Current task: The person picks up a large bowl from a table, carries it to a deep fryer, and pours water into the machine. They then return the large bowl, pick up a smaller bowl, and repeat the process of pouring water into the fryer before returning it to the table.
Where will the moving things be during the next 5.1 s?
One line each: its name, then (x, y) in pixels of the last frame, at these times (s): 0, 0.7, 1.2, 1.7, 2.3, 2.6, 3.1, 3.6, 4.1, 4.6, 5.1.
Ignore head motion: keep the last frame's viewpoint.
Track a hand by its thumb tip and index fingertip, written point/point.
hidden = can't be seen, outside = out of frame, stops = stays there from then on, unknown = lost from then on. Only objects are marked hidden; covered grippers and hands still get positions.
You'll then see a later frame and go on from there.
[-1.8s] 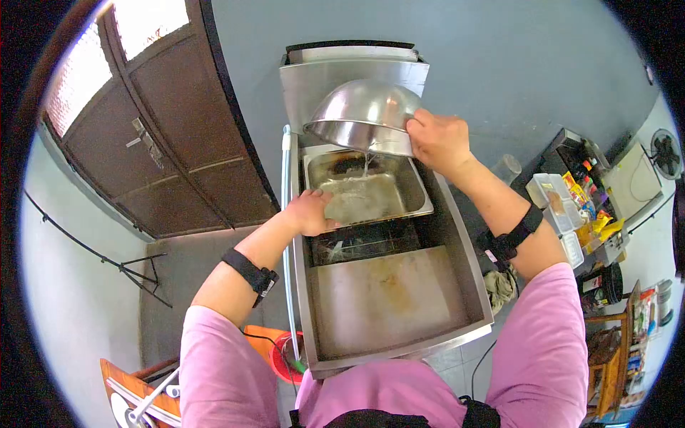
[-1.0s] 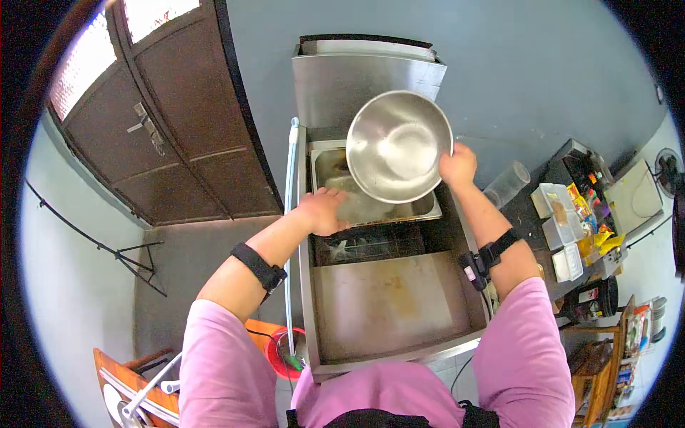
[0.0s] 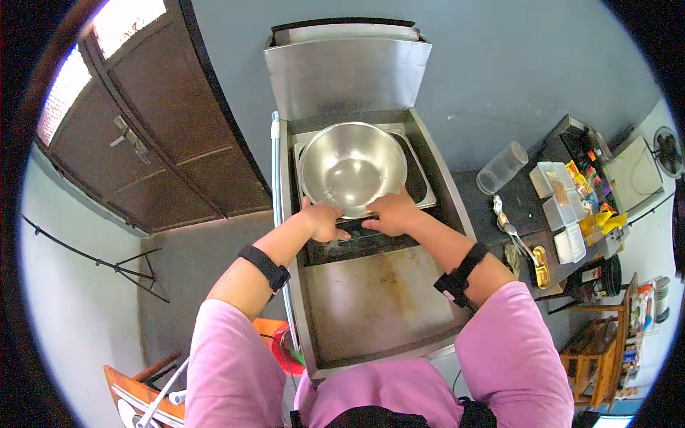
small steel mixing bowl: (353, 169) (362, 166) (364, 168) (380, 164) (380, 155) (401, 124) (409, 93) (340, 164) (409, 166) outside outside
left hand: (347, 237)/(340, 211) (356, 236)/(352, 209) (351, 231)/(350, 199) (342, 230)/(338, 184) (318, 227)/(307, 177) (319, 227)/(305, 178) (325, 228)/(313, 179) (333, 276)/(312, 233) (384, 319)/(349, 287) outside/(353, 427) outside
right hand: (368, 223)/(372, 205) (414, 204)/(399, 190) (409, 202)/(398, 182) (390, 212)/(391, 208) (418, 142)/(415, 140) (459, 107)/(449, 111) (477, 83)/(467, 86) (384, 148)/(375, 139) (444, 139)/(437, 130) outside outside

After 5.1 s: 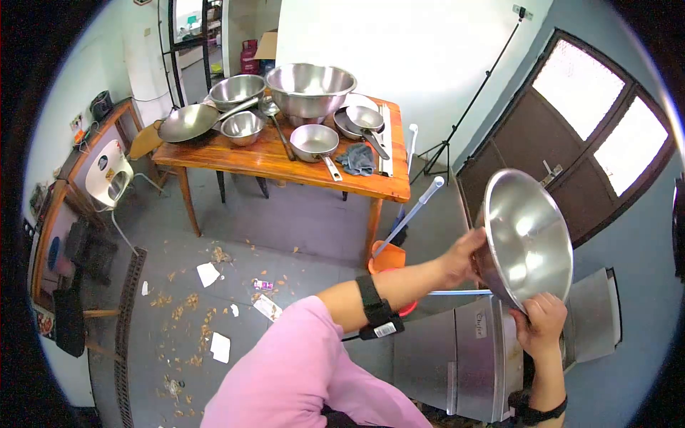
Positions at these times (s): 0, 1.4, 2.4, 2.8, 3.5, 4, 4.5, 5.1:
small steel mixing bowl: (524, 242) (389, 115) (375, 126) stops
left hand: (482, 229)/(501, 234) (326, 174)/(321, 162) (317, 188)/(306, 169) (275, 310)/(258, 304) outside outside (181, 403)/(185, 403) (126, 310)/(127, 312)
right hand: (516, 316)/(528, 311) (383, 136)/(383, 135) (382, 152)/(382, 136) (405, 278)/(409, 263) (352, 296)/(356, 294) (248, 273)/(250, 270) (243, 258)/(245, 258) (173, 224)/(174, 223)

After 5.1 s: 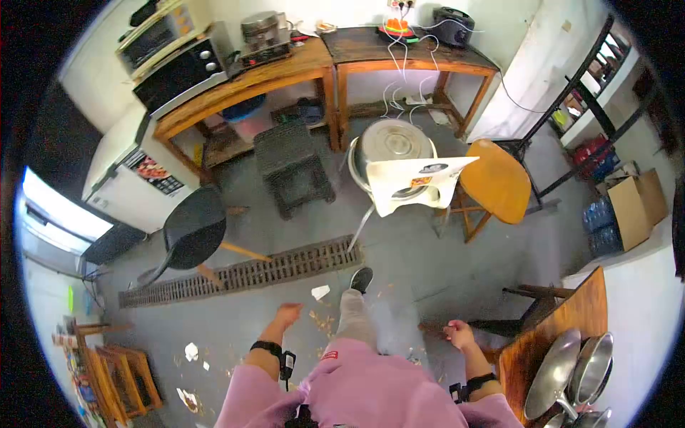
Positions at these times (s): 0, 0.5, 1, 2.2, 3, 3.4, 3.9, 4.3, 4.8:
large steel basin with ringed bottom: (393, 158) (393, 158) (397, 163) (476, 53) hidden hidden hidden hidden hidden
left hand: (301, 312)/(301, 308) (342, 211)/(343, 214) (352, 204)/(355, 207) (420, 18)/(429, 27) unknown
right hand: (447, 328)/(448, 325) (450, 326)/(454, 322) (458, 344)/(461, 344) (445, 380)/(452, 383) outside unknown

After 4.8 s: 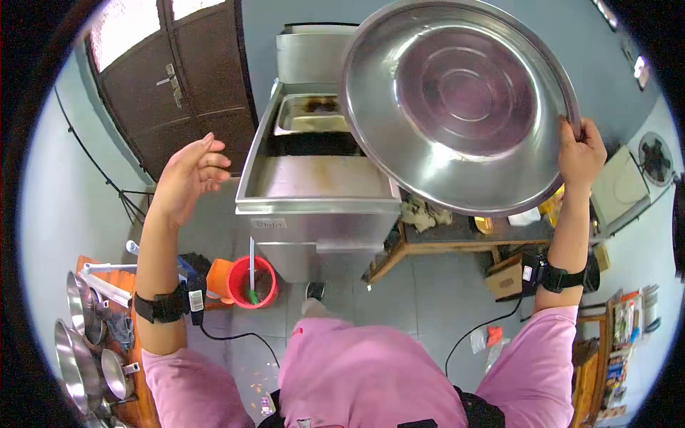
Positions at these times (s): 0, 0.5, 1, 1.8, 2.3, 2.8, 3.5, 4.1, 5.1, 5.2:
large steel basin with ringed bottom: (460, 107) (361, 56) (325, 79) (325, 78) (327, 81) (329, 85) (326, 90) stops
left hand: (207, 135)/(220, 147) (227, 79)/(231, 90) (248, 86)/(243, 93) (275, 84)/(271, 82) (278, 82)/(273, 79) (281, 82)/(276, 81) (279, 89)/(273, 88) stops
right hand: (565, 121)/(570, 121) (417, 29)/(421, 23) (357, 49)/(355, 40) (355, 50)/(354, 41) (357, 46)/(360, 43) (358, 47)/(363, 45) (349, 49)/(355, 46) stops

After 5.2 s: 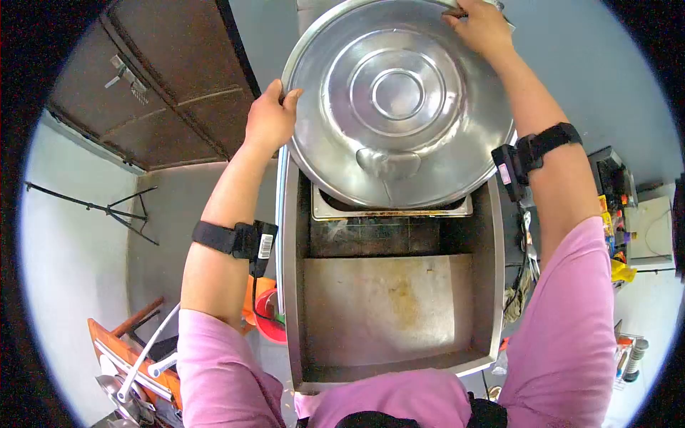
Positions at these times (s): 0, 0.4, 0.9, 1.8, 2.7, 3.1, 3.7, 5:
large steel basin with ringed bottom: (398, 103) (393, 99) (397, 92) (395, 94) (396, 95) (417, 88) (460, 236) (508, 217)
left hand: (298, 90)/(283, 98) (296, 128)/(285, 130) (304, 48)/(300, 39) (296, 45)/(292, 30) (293, 130)/(294, 127) (285, 78)/(288, 80) (309, 168)/(295, 189) unknown
right hand: (453, 19)/(461, 14) (482, 69)/(496, 76) (498, 70)/(511, 52) (503, 85)/(508, 86) (486, 130)/(488, 133) (526, 112)/(527, 115) (551, 210)/(550, 199) (564, 221)/(559, 201)

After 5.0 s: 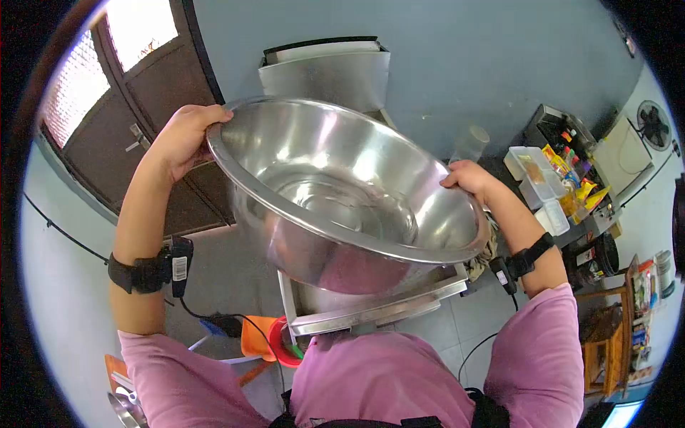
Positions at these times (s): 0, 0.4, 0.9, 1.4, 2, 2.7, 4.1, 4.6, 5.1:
large steel basin with ringed bottom: (348, 193) (331, 146) (339, 110) (310, 122) (306, 124) (312, 124) (321, 186) (311, 193) (316, 195)
left hand: (228, 110)/(232, 123) (234, 148)/(236, 152) (277, 152)/(283, 157) (253, 157)/(247, 158) (257, 178)/(246, 155) (255, 176)/(244, 155) (270, 177)/(268, 169) (280, 180)/(277, 175) (282, 186)/(275, 177)
right hand: (444, 185)/(443, 175) (427, 110)/(429, 103) (410, 45)/(411, 31) (357, 78)/(352, 69) (359, 157)/(344, 150) (356, 171)/(345, 163) (408, 137)/(410, 137) (403, 136)/(408, 139) (389, 159)/(381, 148)

